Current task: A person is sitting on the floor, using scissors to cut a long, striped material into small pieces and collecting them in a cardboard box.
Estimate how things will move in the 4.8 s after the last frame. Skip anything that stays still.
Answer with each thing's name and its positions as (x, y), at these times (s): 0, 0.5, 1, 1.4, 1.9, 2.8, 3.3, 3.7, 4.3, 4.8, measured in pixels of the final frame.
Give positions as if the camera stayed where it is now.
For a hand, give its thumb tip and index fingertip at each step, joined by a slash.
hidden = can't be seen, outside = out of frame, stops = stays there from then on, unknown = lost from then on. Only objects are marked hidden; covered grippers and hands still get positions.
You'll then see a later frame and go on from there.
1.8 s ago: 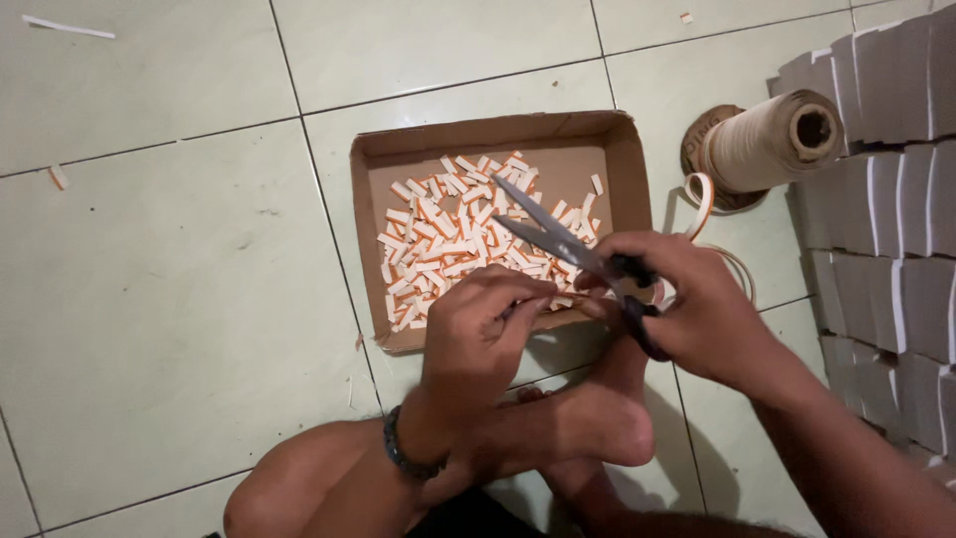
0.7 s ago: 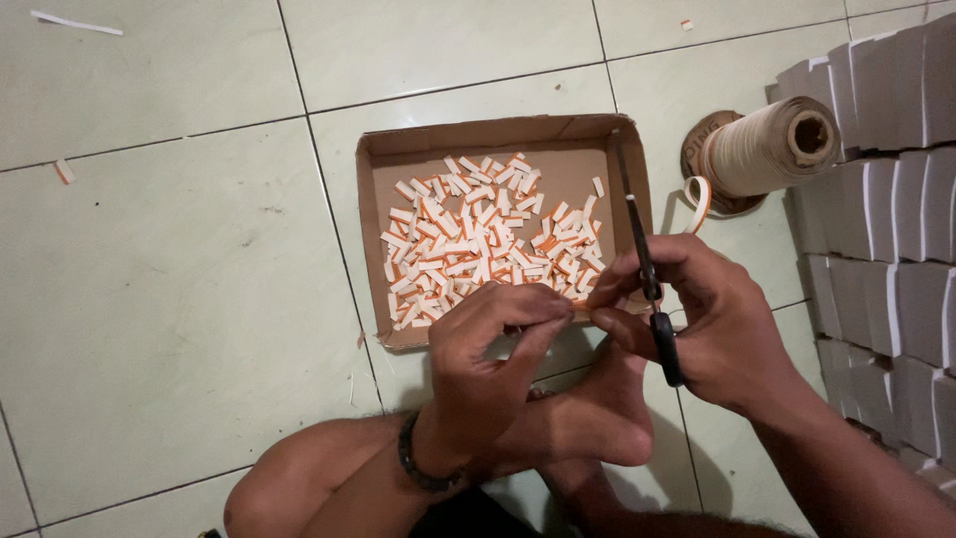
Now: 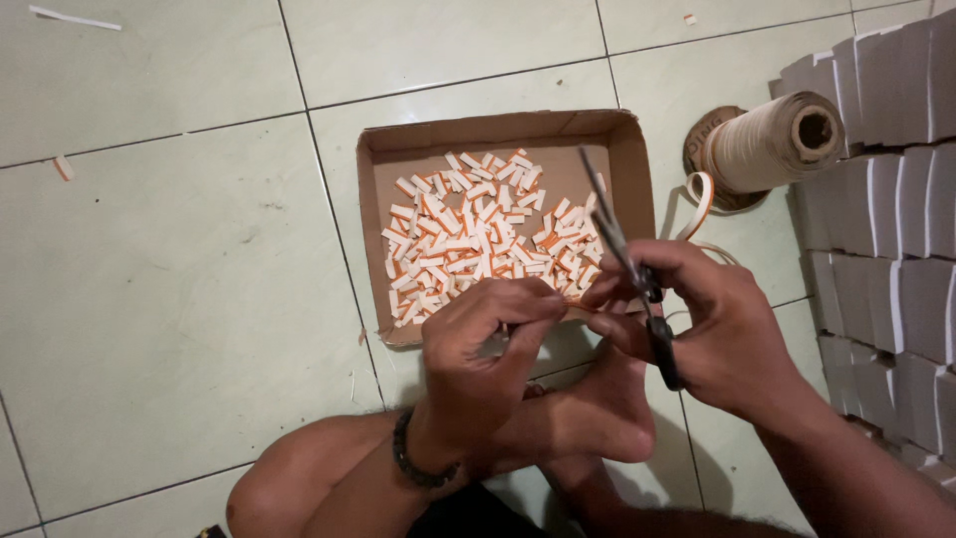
black-handled scissors: (633, 273) (649, 269) (571, 317) (625, 279) (563, 337) (553, 321) (552, 318) (551, 316) (548, 309) (568, 178)
long white and orange striped strip: (586, 308) (586, 311) (567, 332) (572, 308) (586, 199) (612, 237) (607, 237) (605, 239) (646, 201) (575, 185)
left hand: (548, 308)/(556, 312) (568, 318)/(557, 290) (626, 435)/(599, 364) (621, 454)/(541, 332) (457, 266)/(464, 268) (501, 291)/(511, 284) (503, 295)/(512, 288) (504, 292)/(513, 285) (505, 282)/(513, 275) (485, 256)/(491, 250)
right hand: (592, 324)/(604, 275) (599, 326)/(622, 278) (596, 330)/(576, 307) (597, 323)/(627, 236) (571, 395)/(569, 374) (543, 377)/(530, 334) (542, 380)/(534, 337) (545, 372)/(537, 335) (540, 351)/(531, 323) (592, 223)/(580, 168)

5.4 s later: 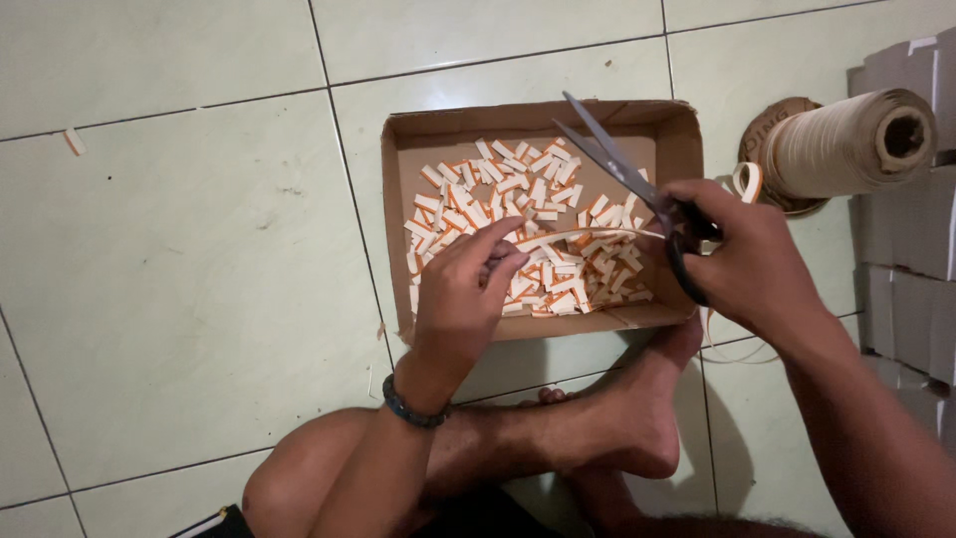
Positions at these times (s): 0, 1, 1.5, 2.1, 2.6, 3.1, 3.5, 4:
black-handled scissors: (653, 202) (575, 267) (589, 254) (604, 246) (637, 233) (645, 244) (651, 248) (591, 287)
long white and orange striped strip: (620, 232) (588, 280) (585, 284) (591, 288) (598, 285) (598, 296) (598, 300) (586, 314)
left hand: (520, 256)/(524, 218) (556, 298)/(553, 292) (560, 291)/(565, 289) (579, 287)/(585, 282) (581, 283)/(586, 264) (585, 291)/(593, 279) (583, 296)/(588, 291) (590, 310)/(582, 309)
right hand: (651, 243)/(659, 201) (605, 302)/(581, 249) (599, 297)/(591, 252) (593, 297)/(589, 247) (605, 297)/(613, 240) (609, 301)/(623, 246) (612, 301)/(624, 251) (594, 312)/(593, 270)

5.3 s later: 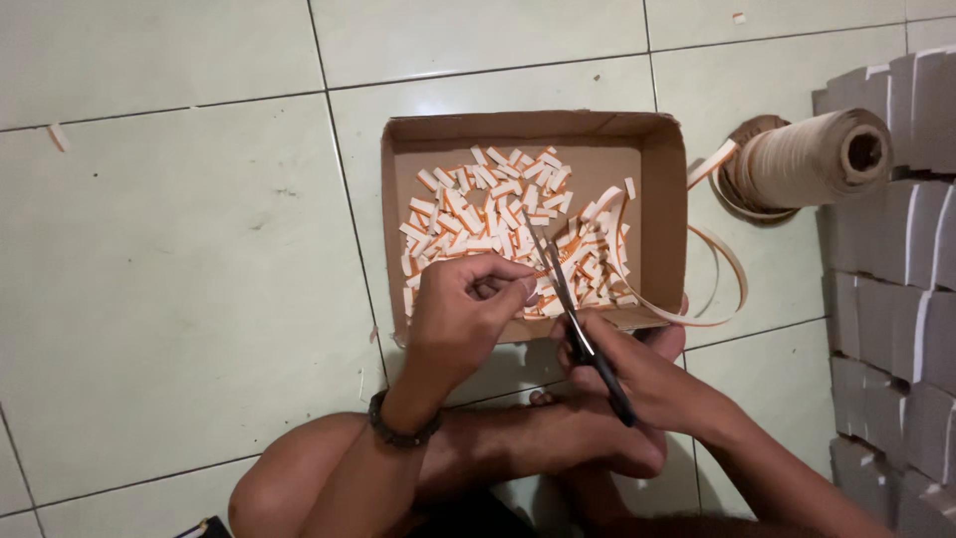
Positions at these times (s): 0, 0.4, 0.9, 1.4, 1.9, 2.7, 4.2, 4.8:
black-handled scissors: (572, 318) (573, 315) (570, 313) (570, 312) (606, 231) (621, 222) (660, 280) (651, 285)
long white and orange striped strip: (615, 232) (619, 232) (619, 232) (604, 249) (585, 204) (589, 227) (622, 311) (627, 314)
left hand: (527, 286)/(538, 272) (534, 287)/(545, 274) (530, 287)/(544, 274) (535, 284)/(545, 275) (498, 260)/(501, 258) (515, 248)/(515, 253) (604, 311)/(609, 305) (604, 310)/(616, 305)
right hand: (560, 377)/(554, 345) (563, 376)/(557, 341) (563, 373)/(559, 342) (557, 365)/(556, 340) (586, 277)/(590, 232) (639, 264)/(636, 214) (631, 320)/(646, 284) (623, 325)/(638, 289)

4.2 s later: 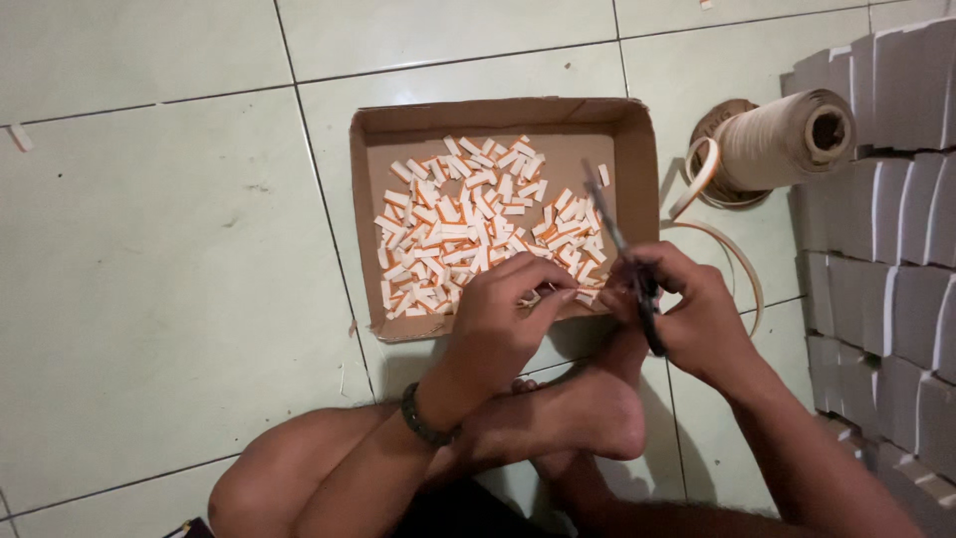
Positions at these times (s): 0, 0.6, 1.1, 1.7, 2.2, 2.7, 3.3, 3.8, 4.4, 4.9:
black-handled scissors: (627, 260) (617, 265) (664, 259) (655, 268) (621, 278) (586, 317) (558, 305) (556, 304) (553, 302) (565, 283)
long white and orange striped strip: (590, 291) (595, 294) (604, 288) (598, 293) (596, 297) (601, 247) (594, 250) (593, 247) (597, 247) (576, 263)
left hand: (571, 291)/(576, 285) (571, 290)/(583, 285) (588, 288)/(593, 275) (592, 300)/(587, 274) (585, 299)/(587, 295) (507, 255)/(512, 252) (518, 268)/(522, 260) (525, 271)/(531, 262) (526, 272)/(533, 264) (523, 260)/(529, 252)
right hand: (601, 300)/(614, 265) (592, 305)/(604, 269) (605, 302)/(630, 266) (606, 301)/(627, 273) (592, 308)/(610, 276) (553, 368)/(552, 319) (547, 352)/(540, 330) (541, 349)/(535, 328) (541, 347)/(536, 324) (553, 330)/(552, 293)

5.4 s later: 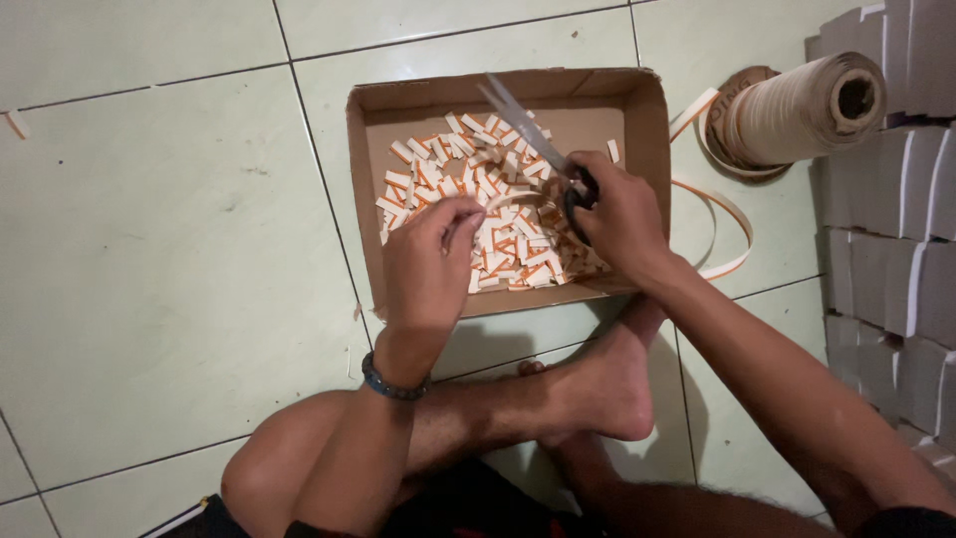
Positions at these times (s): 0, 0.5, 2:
black-handled scissors: (563, 167) (585, 189) (656, 219)
long white and orange striped strip: (550, 194) (560, 214) (590, 256)
left hand: (474, 211)/(481, 208) (487, 220)/(490, 217) (572, 258)/(567, 231)
right hand: (571, 201)/(569, 161) (578, 228)/(582, 187) (588, 271)/(612, 227)

